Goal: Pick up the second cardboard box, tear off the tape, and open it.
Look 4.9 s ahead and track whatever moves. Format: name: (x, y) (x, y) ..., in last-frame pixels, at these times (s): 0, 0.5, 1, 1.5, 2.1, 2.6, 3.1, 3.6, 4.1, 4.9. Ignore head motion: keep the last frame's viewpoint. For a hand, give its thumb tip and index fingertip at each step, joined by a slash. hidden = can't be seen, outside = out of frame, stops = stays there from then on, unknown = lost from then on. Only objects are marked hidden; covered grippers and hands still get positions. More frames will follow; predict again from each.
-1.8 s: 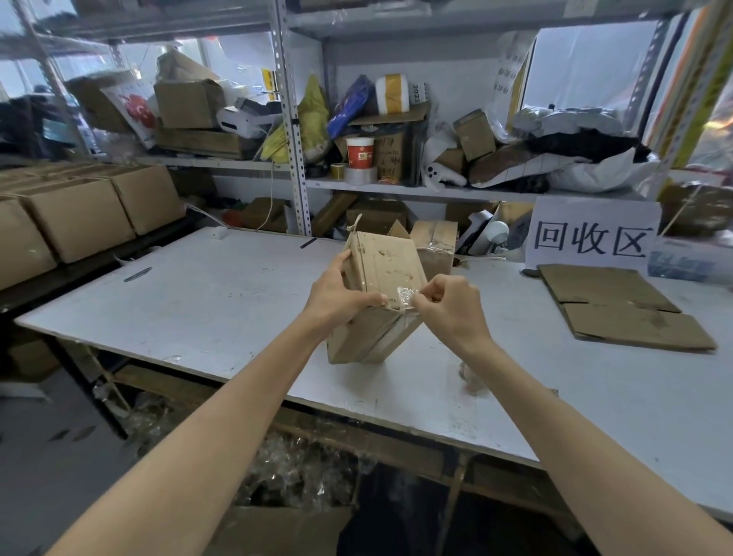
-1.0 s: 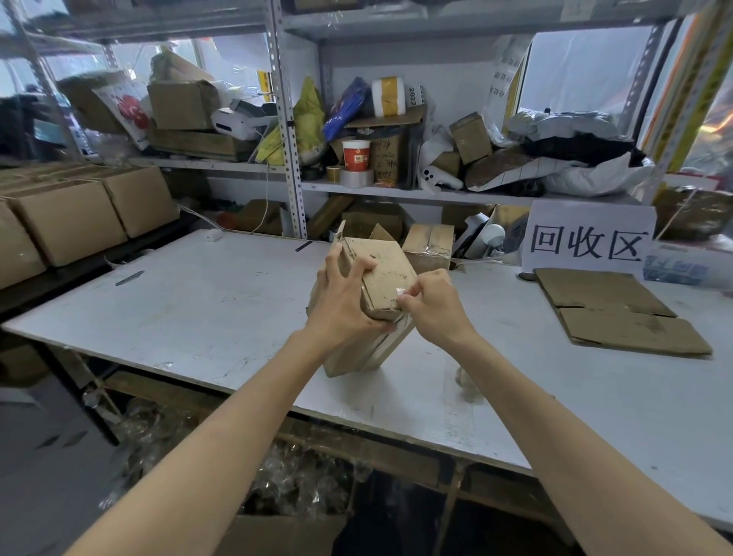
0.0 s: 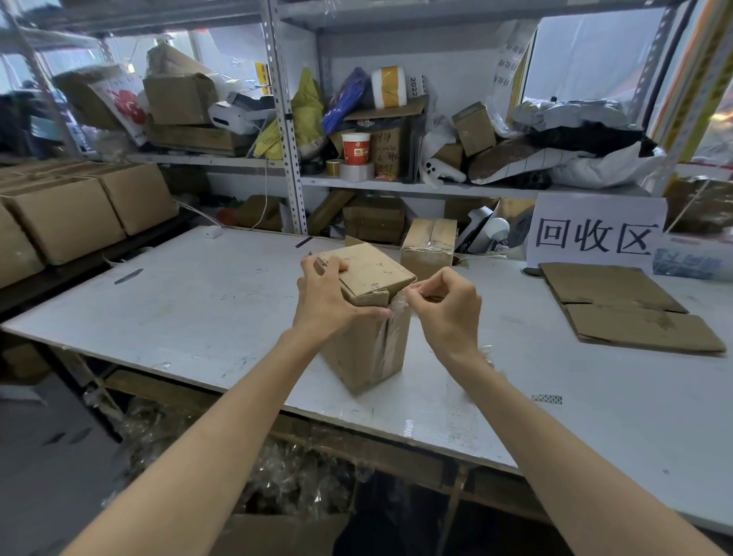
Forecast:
small brown cardboard box: (366, 318) (365, 315) (381, 311) (397, 326) (413, 332) (414, 331) (426, 328) (410, 320) (365, 313) (366, 309)
strip of clear packing tape: (401, 300) (387, 303) (389, 291) (397, 273) (413, 289) (414, 274) (441, 288) (429, 290) (390, 319) (387, 333)
left hand: (391, 308)/(348, 266) (373, 304)/(338, 264) (372, 272)/(347, 257) (377, 252)/(364, 251) (395, 287)/(379, 253) (401, 299)/(380, 254) (417, 298)/(398, 246) (404, 294)/(388, 238) (373, 280)/(358, 236) (380, 292)/(352, 232)
right hand: (410, 290)/(418, 294) (392, 306)/(396, 301) (389, 287)/(389, 289) (400, 256)/(402, 253) (413, 293)/(412, 284) (411, 291)/(414, 273) (441, 279)/(454, 262) (426, 293)/(429, 283) (388, 324)/(397, 322) (386, 339)/(387, 331)

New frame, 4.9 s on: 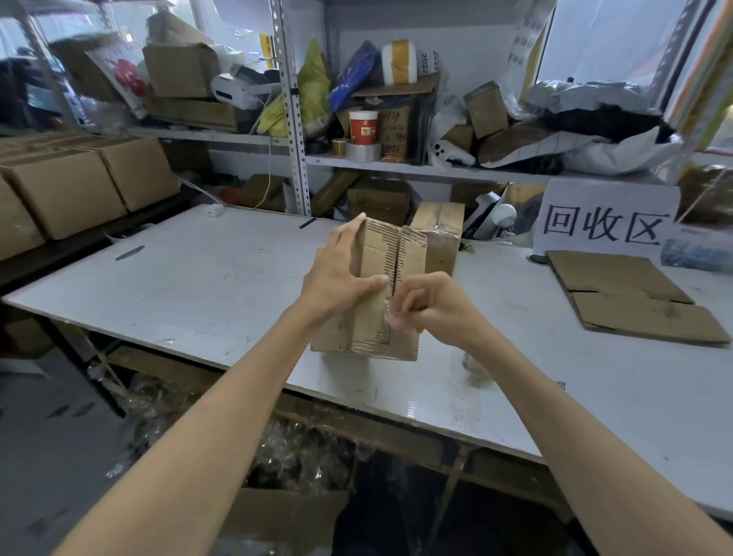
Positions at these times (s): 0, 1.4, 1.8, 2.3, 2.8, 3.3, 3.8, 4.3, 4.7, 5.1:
small brown cardboard box: (373, 290) (380, 286) (375, 284) (371, 284) (368, 289) (382, 289) (388, 289) (390, 260) (396, 255) (400, 254)
strip of clear packing tape: (394, 314) (393, 311) (394, 307) (397, 307) (427, 366) (487, 347) hidden hidden hidden hidden
left hand: (388, 274)/(360, 212) (375, 285)/(351, 239) (374, 280)/(348, 244) (368, 280)/(342, 253) (367, 274)/(342, 256) (387, 282)/(360, 255) (380, 292)/(365, 262) (352, 242)/(363, 241) (358, 241)/(332, 203) (344, 252)/(335, 218)
right hand: (393, 321)/(395, 312) (402, 309)/(400, 313) (394, 301)/(409, 288) (401, 296)/(400, 299) (435, 365)/(428, 370) (505, 346)/(503, 356) (407, 279)/(434, 263) (413, 287)/(457, 229) (422, 266)/(449, 243) (463, 267)/(452, 219)

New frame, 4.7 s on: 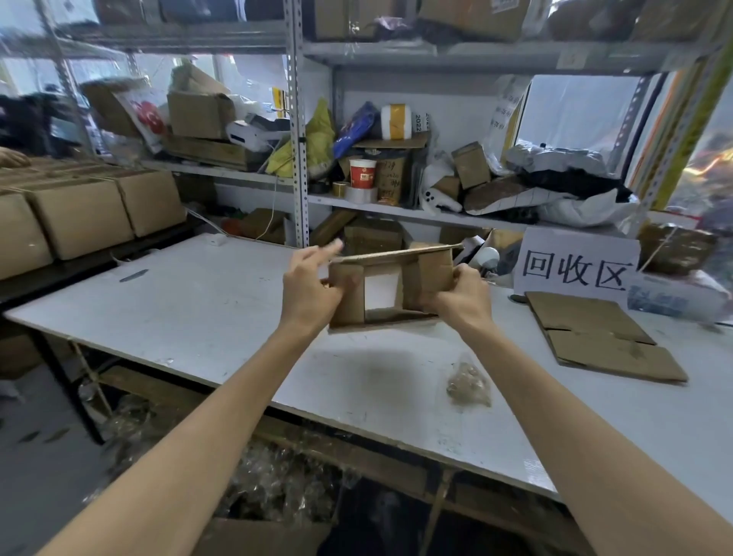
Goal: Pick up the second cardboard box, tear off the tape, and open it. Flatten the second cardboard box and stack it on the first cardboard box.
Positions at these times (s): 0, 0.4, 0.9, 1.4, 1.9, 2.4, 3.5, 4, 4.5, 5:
small brown cardboard box: (389, 287) (393, 286) (393, 257) (415, 275) (411, 277) (454, 275) (606, 323) (599, 329) stops
left hand: (357, 273)/(336, 240) (344, 282)/(338, 252) (304, 247)/(327, 246) (374, 298)/(359, 242) (358, 267)/(345, 249) (393, 277)/(400, 247) (562, 304)/(551, 305) (570, 328)/(541, 317) (569, 333)/(553, 316) (526, 323)/(529, 305)
right hand: (412, 298)/(436, 279) (447, 300)/(438, 258) (462, 289)/(452, 254) (434, 290)/(454, 280) (467, 281)/(459, 280) (491, 258)/(494, 260) (647, 335)/(686, 321) (632, 333)/(648, 320) (620, 340)/(616, 341) (566, 329)/(580, 322)

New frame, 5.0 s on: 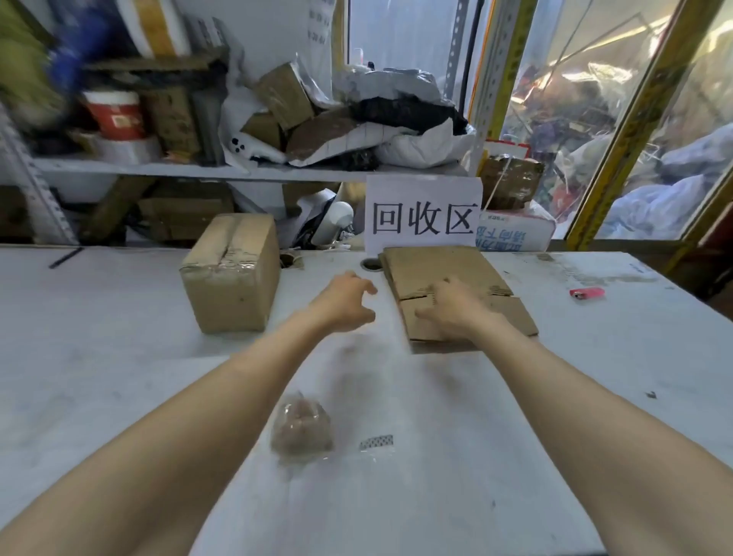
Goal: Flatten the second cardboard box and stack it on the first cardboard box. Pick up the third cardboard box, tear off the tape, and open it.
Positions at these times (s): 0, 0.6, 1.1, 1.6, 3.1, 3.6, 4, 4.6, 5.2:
taped brown cardboard box: (233, 272) (241, 274) (204, 267) (139, 381) (102, 395) (119, 380) (123, 399) (66, 381) (76, 378)
strip of clear packing tape: (227, 250) hidden hidden hidden (101, 374) (127, 368) (161, 356) (143, 356) (144, 378)
left hand: (372, 312)/(375, 285) (210, 250)/(192, 253) (159, 274)/(124, 279) (31, 383)/outside (59, 457)/(8, 282) (89, 439)/(24, 273) (96, 450)/(20, 292) (100, 437)/(11, 279) (96, 405)/outside
right hand: (418, 308)/(433, 293) (224, 262)/(244, 264) (196, 325)/(219, 270) (153, 405)/(138, 390) (63, 396)/(52, 397) (106, 389)/(117, 397) (126, 393)/(127, 353) (83, 372)/(146, 338) (120, 390)/(116, 394)

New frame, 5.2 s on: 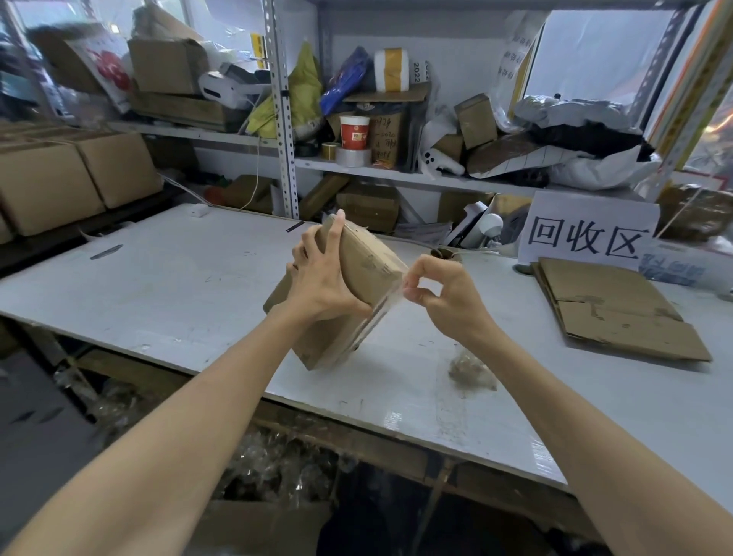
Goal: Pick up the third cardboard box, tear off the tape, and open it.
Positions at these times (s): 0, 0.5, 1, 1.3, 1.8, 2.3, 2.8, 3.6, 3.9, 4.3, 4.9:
taped brown cardboard box: (337, 292) (362, 284) (355, 284) (362, 285) (357, 291) (353, 291) (360, 290) (365, 288) stops
strip of clear packing tape: (401, 293) (422, 295) (416, 298) (425, 300) (407, 273) (398, 277) (397, 282) (414, 277) (421, 275) (424, 277) (417, 273)
left hand: (375, 302)/(342, 211) (383, 325)/(374, 244) (400, 306)/(366, 245) (403, 317)/(373, 244) (394, 270)/(343, 232) (386, 271)/(339, 234) (392, 280)/(355, 237) (404, 282)/(362, 235) (411, 309)/(381, 236) (419, 295)/(381, 235) (409, 280)/(373, 234)
right hand: (406, 290)/(409, 290) (411, 257)/(429, 264) (418, 284)/(418, 273) (446, 285)/(438, 286) (427, 272)/(425, 270) (401, 278)/(405, 273) (387, 273)/(401, 263) (421, 277)/(415, 275) (421, 278)/(424, 272) (425, 279)/(428, 275) (416, 277)/(419, 272)

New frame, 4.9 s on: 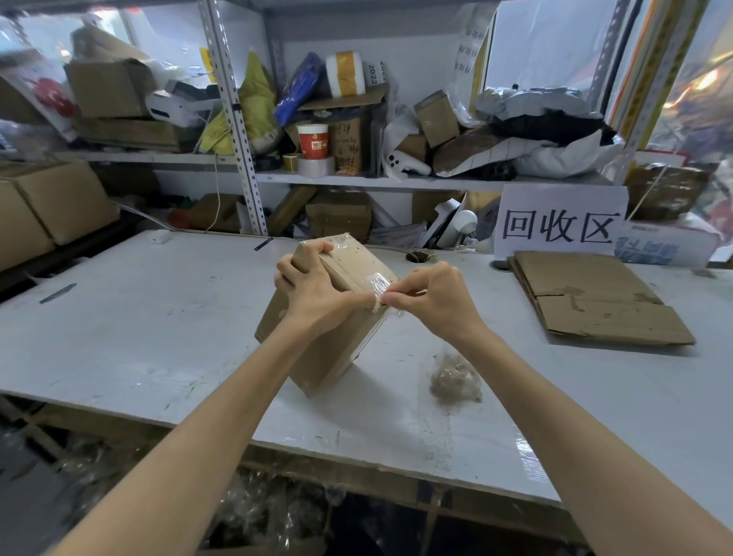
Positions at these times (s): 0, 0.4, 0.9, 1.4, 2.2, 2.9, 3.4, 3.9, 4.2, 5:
taped brown cardboard box: (329, 312) (336, 312) (339, 299) (344, 270) (344, 336) (334, 330) (341, 326) (337, 317) stops
strip of clear packing tape: (381, 290) (396, 301) (414, 315) (435, 265) (407, 286) (383, 313) (378, 322) (370, 322) (369, 338) (387, 353)
left hand: (373, 298)/(330, 253) (392, 300)/(351, 249) (393, 342)/(349, 233) (397, 307)/(346, 208) (388, 305)/(299, 250) (361, 308)/(283, 263) (358, 326)/(304, 273) (355, 324)/(295, 279) (346, 320)/(285, 283) (362, 323)/(294, 291)
right hand: (381, 294)/(383, 288) (401, 298)/(401, 304) (405, 302)/(418, 293) (442, 265)/(450, 274) (403, 283)/(420, 266) (372, 322)/(384, 305) (373, 314)/(388, 305) (368, 322)/(370, 318) (376, 325)/(380, 312) (391, 346)/(383, 328)

